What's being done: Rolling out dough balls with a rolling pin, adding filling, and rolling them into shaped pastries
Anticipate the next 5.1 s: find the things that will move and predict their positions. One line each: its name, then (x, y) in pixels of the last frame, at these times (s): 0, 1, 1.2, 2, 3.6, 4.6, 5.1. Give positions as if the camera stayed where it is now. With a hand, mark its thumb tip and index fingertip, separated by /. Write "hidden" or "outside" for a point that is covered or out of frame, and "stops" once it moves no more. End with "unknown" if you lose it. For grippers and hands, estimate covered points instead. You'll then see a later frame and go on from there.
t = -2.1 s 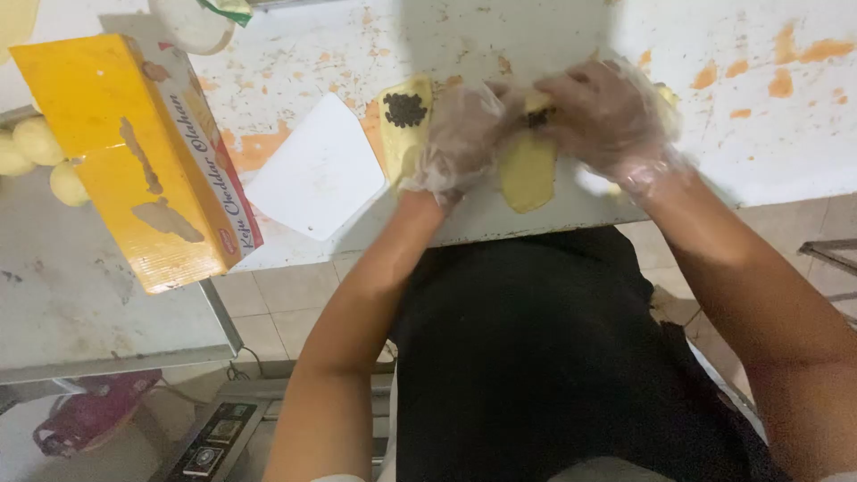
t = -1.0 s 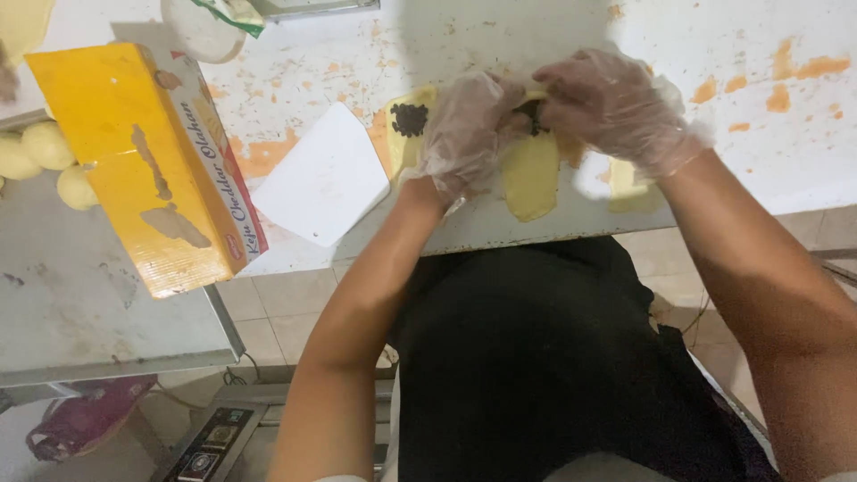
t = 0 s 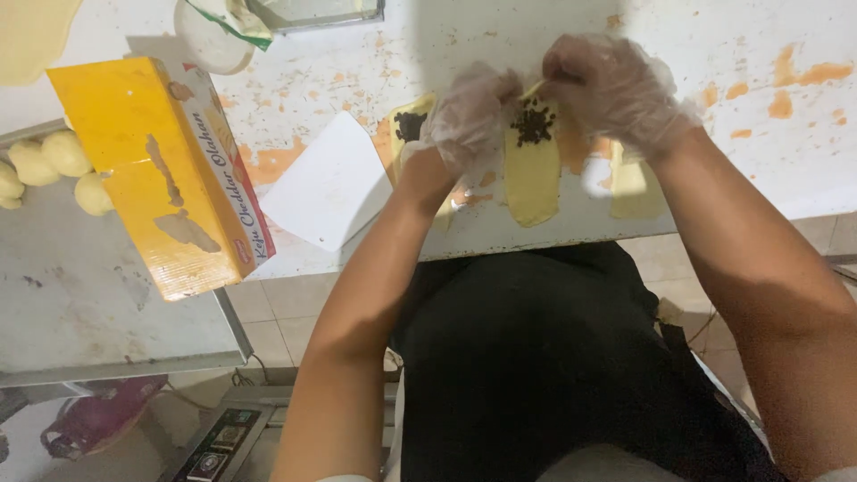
flat dough strip with chocolate chip filling: (532, 158) (532, 168) (539, 173) (544, 163) (538, 173) stops
left hand: (515, 89)/(512, 109) (530, 137)/(515, 139) (538, 121)/(530, 121) (553, 123)/(529, 136) (494, 135)/(509, 143) (496, 122)/(499, 113) (510, 139)/(504, 153)
right hand: (551, 83)/(556, 76) (575, 167)/(551, 152) (580, 174)/(558, 155) (586, 95)/(596, 100) (555, 140)/(552, 134) (506, 134)/(530, 131) (517, 137)/(527, 121)

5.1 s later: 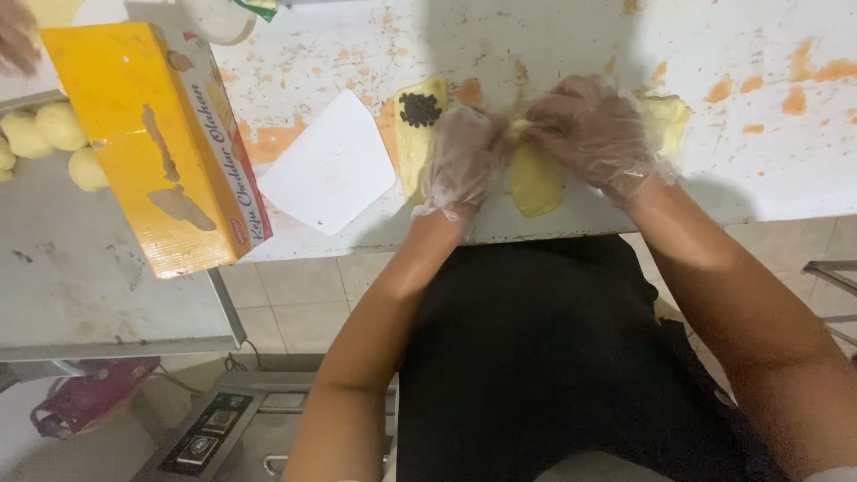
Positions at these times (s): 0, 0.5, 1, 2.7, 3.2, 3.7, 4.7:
flat dough strip with chocolate chip filling: (536, 170) (534, 167) (542, 169) (548, 162) (522, 183) stops
flat dough strip with chocolate chip filling: (416, 135) (416, 135) (416, 135) (416, 135) (416, 135) (421, 155) (421, 149)
left hand: (515, 131)/(508, 145) (500, 121)/(496, 130) (542, 137)/(531, 136) (498, 122)/(500, 121) (356, 88)/(361, 92) (415, 109)/(403, 94) (407, 89)/(404, 89)
right hand: (522, 129)/(532, 113) (522, 130)/(541, 120) (547, 133)/(552, 101) (555, 125)/(564, 115) (461, 94)/(461, 72) (443, 89)/(445, 88) (434, 77)/(434, 81)

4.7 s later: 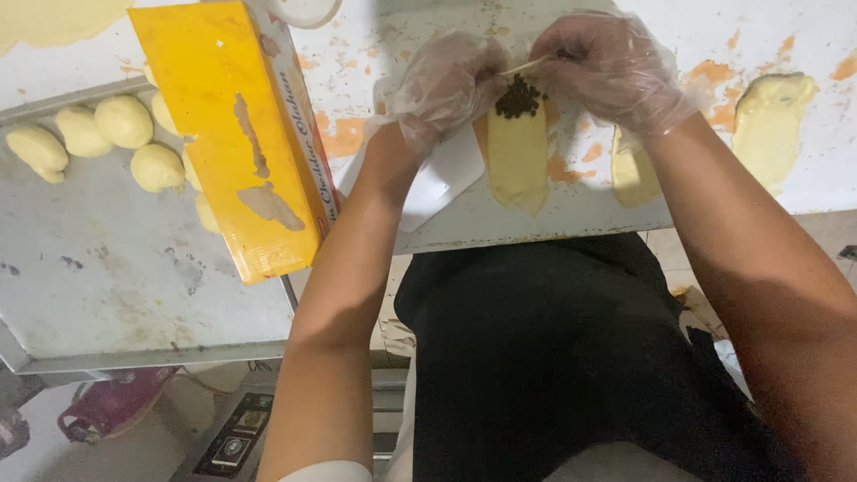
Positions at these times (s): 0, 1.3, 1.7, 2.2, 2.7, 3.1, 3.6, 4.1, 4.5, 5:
flat dough strip with chocolate chip filling: (517, 141) (520, 156) (516, 153) (519, 151) (525, 159) (526, 158) (520, 156) (513, 155) (514, 159) (520, 166)
left hand: (502, 76)/(497, 76) (461, 114)/(451, 120) (526, 124)/(500, 103) (532, 129)/(516, 96) (553, 107)/(519, 125) (563, 107)/(524, 128) (530, 101)/(534, 106) (505, 113)/(489, 119) (473, 103)/(438, 89) (489, 127)/(492, 101)
right hand: (540, 61)/(538, 65) (571, 154)/(563, 121) (523, 119)/(532, 102) (538, 105)/(538, 103) (534, 108)/(554, 122) (560, 102)/(572, 132) (541, 115)/(548, 120) (511, 118)/(517, 98) (508, 118)/(524, 111) (496, 107)/(521, 102)

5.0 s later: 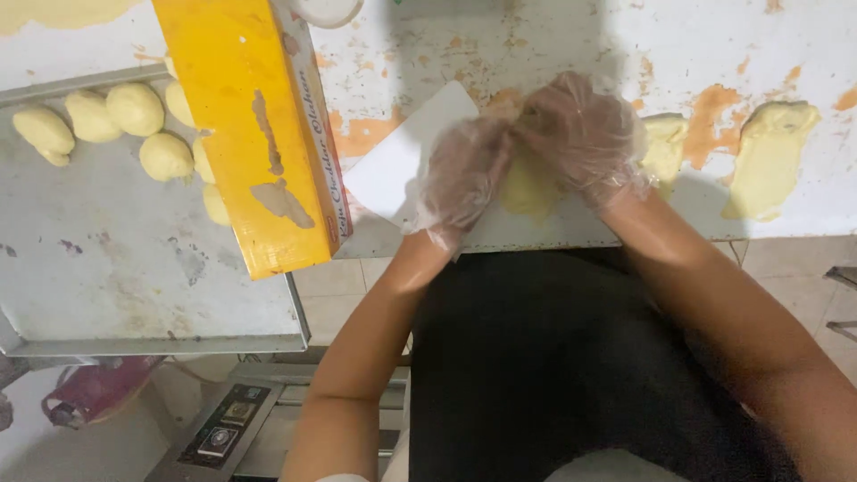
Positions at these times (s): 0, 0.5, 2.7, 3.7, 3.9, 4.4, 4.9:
left hand: (501, 134)/(505, 108) (467, 140)/(456, 176) (458, 138)/(484, 119) (503, 130)/(514, 118) (530, 132)/(537, 110) (528, 137)/(518, 115) (513, 115)/(499, 142)
right hand: (508, 115)/(533, 111) (523, 132)/(527, 115) (534, 122)/(520, 113) (525, 122)/(524, 120) (536, 131)/(530, 115) (522, 142)/(536, 115) (553, 139)/(550, 150)

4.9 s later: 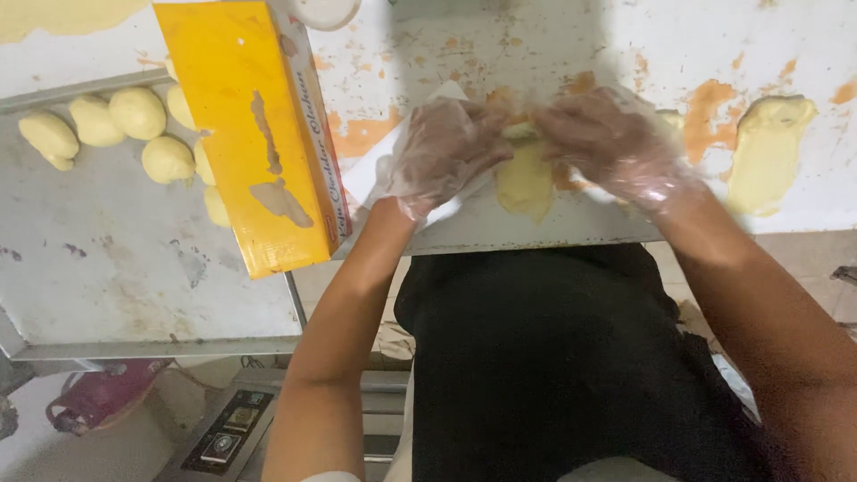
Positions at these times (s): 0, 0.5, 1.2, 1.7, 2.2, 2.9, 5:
left hand: (506, 112)/(493, 140) (529, 133)/(504, 129) (523, 148)/(467, 144) (471, 139)/(459, 119) (449, 142)/(441, 116) (509, 144)/(507, 124) (367, 312)/(370, 283)
right hand: (545, 135)/(542, 145) (515, 120)/(508, 121) (571, 113)/(563, 107) outside outside (540, 152)/(534, 143) (585, 29)/outside

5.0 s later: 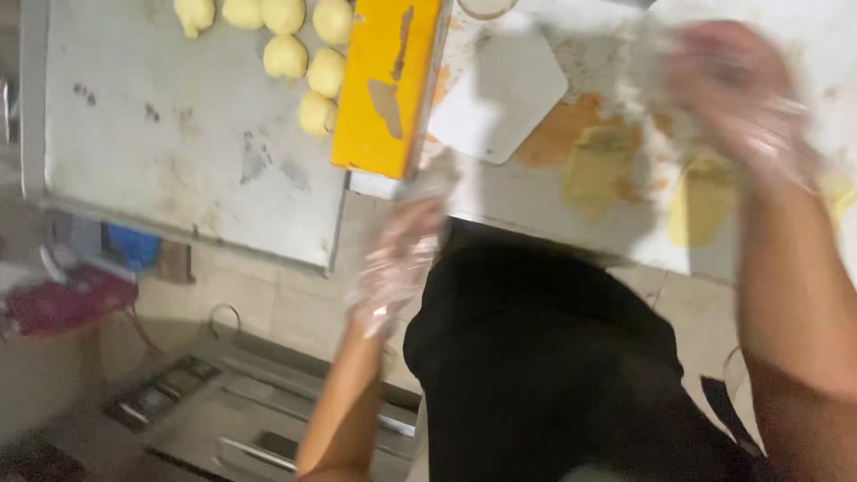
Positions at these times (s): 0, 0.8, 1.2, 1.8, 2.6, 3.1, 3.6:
white plastic dough scraper: (499, 96) (542, 154) (605, 244) (591, 209) (599, 220) (574, 268) (604, 219)
left hand: (433, 221)/(445, 197) (486, 181)/(462, 152) (540, 210)/(536, 191) (561, 137)/(561, 133) (546, 162)/(574, 140) (510, 151)/(535, 96) (553, 162)/(572, 137)
right hand: (700, 53)/(700, 33) (569, 155)/(601, 160) (625, 253)/(676, 230) (614, 200)/(628, 171) (617, 203)/(633, 170) (591, 250)/(612, 222) (622, 197)/(635, 167)

